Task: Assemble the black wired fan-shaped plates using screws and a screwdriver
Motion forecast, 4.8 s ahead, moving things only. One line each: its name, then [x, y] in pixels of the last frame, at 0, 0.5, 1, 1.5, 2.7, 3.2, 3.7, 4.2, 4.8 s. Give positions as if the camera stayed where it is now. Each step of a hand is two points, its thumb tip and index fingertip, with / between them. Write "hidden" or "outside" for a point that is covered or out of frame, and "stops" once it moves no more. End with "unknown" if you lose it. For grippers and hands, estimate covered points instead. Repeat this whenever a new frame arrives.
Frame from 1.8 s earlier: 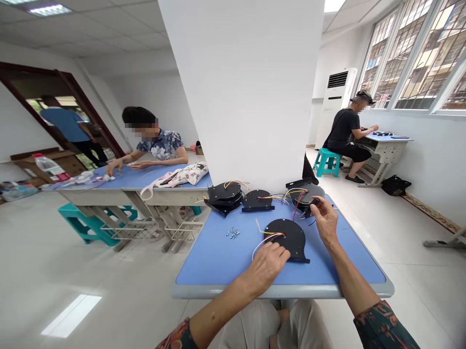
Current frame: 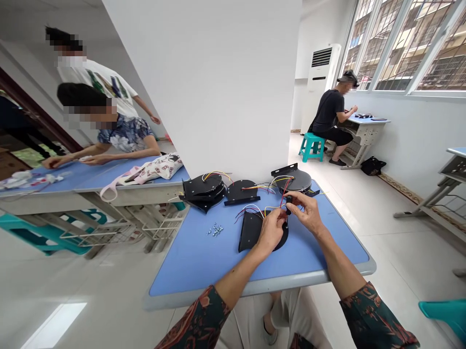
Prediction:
left hand: [282, 220]/[289, 216] [282, 221]/[289, 220] [282, 222]/[289, 223] stops
right hand: [286, 203]/[283, 198] [285, 205]/[282, 199] [284, 204]/[280, 199] [286, 205]/[283, 208] [284, 200]/[286, 201] [284, 205]/[285, 208] [286, 205]/[289, 207] [284, 208]/[288, 206] [288, 210]/[285, 204]

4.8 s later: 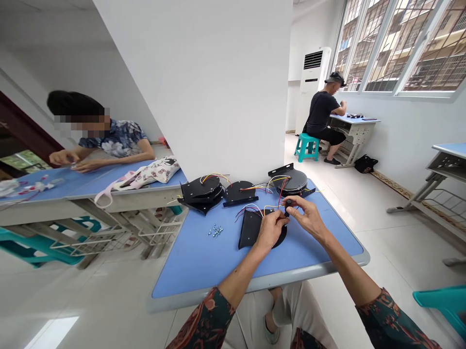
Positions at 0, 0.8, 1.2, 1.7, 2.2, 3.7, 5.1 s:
black-handled screwdriver: [288, 207] [291, 205] [298, 198] [300, 202] [300, 203] [280, 197] [279, 198]
left hand: [286, 220]/[287, 223] [285, 221]/[287, 222] [286, 224]/[287, 226] [288, 223]/[287, 223] [210, 224]/[213, 227] [271, 219]/[270, 207] [275, 214]/[279, 215]
right hand: [286, 207]/[283, 202] [283, 205]/[282, 196] [298, 195]/[296, 186] [305, 195]/[304, 188] [302, 197]/[301, 188] [280, 193]/[279, 187] [276, 196]/[275, 193]

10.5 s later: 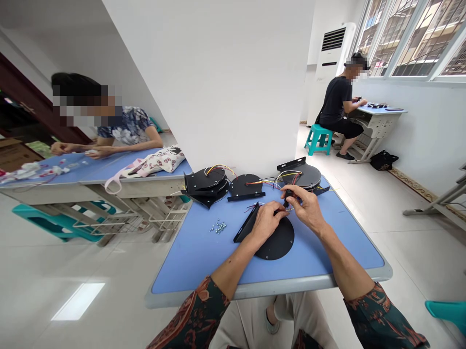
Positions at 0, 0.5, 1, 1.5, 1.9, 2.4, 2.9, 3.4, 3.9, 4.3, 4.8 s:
black-handled screwdriver: [287, 199] [290, 200] [293, 197] [293, 198] [291, 199] [286, 202] [286, 200] [286, 200] [287, 199] [305, 190] [305, 192]
right hand: [288, 196]/[280, 192] [284, 196]/[283, 190] [287, 192]/[290, 185] [289, 193]/[288, 191] [286, 196]/[284, 195] [285, 202]/[278, 199] [286, 200]/[276, 193] [285, 198]/[278, 191] [282, 200]/[280, 196] [305, 183]/[306, 180] [302, 184]/[303, 182]

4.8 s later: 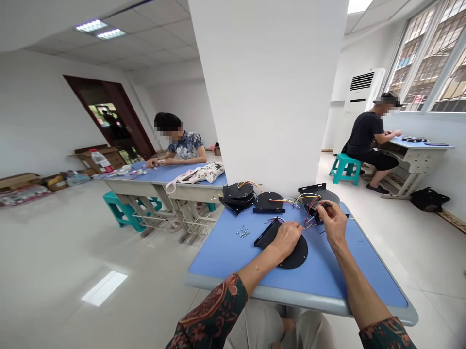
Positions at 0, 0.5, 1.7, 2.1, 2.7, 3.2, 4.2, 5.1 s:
black fan-shaped plate with wires: [285, 246] [284, 247] [282, 245] [284, 246] [285, 249] [309, 200] [321, 194] [320, 192]
black-handled screwdriver: [320, 213] [321, 213] [315, 221] [321, 244] [322, 259] [346, 203] [347, 189] [307, 208]
left hand: [298, 232]/[299, 234] [294, 235]/[296, 237] [243, 226]/[249, 229] [262, 233]/[263, 231] [271, 241]/[267, 243] [294, 199]/[291, 197] [311, 186]/[308, 203] [261, 205]/[262, 206]
right hand: [318, 206]/[319, 204] [322, 204]/[324, 203] [316, 205]/[313, 207] [305, 241]/[314, 249] [301, 256]/[311, 256] [325, 203]/[335, 203] [335, 193]/[341, 195] [290, 199]/[292, 208]

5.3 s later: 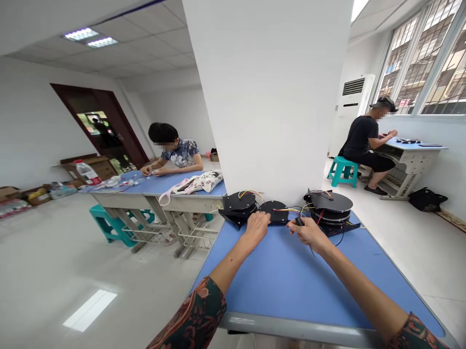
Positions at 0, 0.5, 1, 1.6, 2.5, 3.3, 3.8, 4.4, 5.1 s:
black fan-shaped plate with wires: [274, 213] [289, 240] [297, 259] [299, 256] [295, 252] stops
black-handled screwdriver: [302, 227] [338, 236] [326, 222] [338, 250] [329, 232] [327, 233] stops
left hand: [266, 221]/[270, 225] [276, 254]/[285, 259] [269, 262]/[280, 270] [272, 253]/[279, 259] [308, 246]/[315, 251] [309, 253]/[318, 255] [312, 255]/[318, 256] [319, 252]/[320, 258] [321, 251]/[321, 258]
right hand: [284, 224]/[293, 229] [333, 211]/[326, 224] [324, 214]/[320, 218] [327, 240]/[331, 253] [329, 221]/[326, 232] [321, 228]/[322, 239] [319, 230]/[321, 240] [316, 228]/[320, 232] [321, 230]/[319, 232]

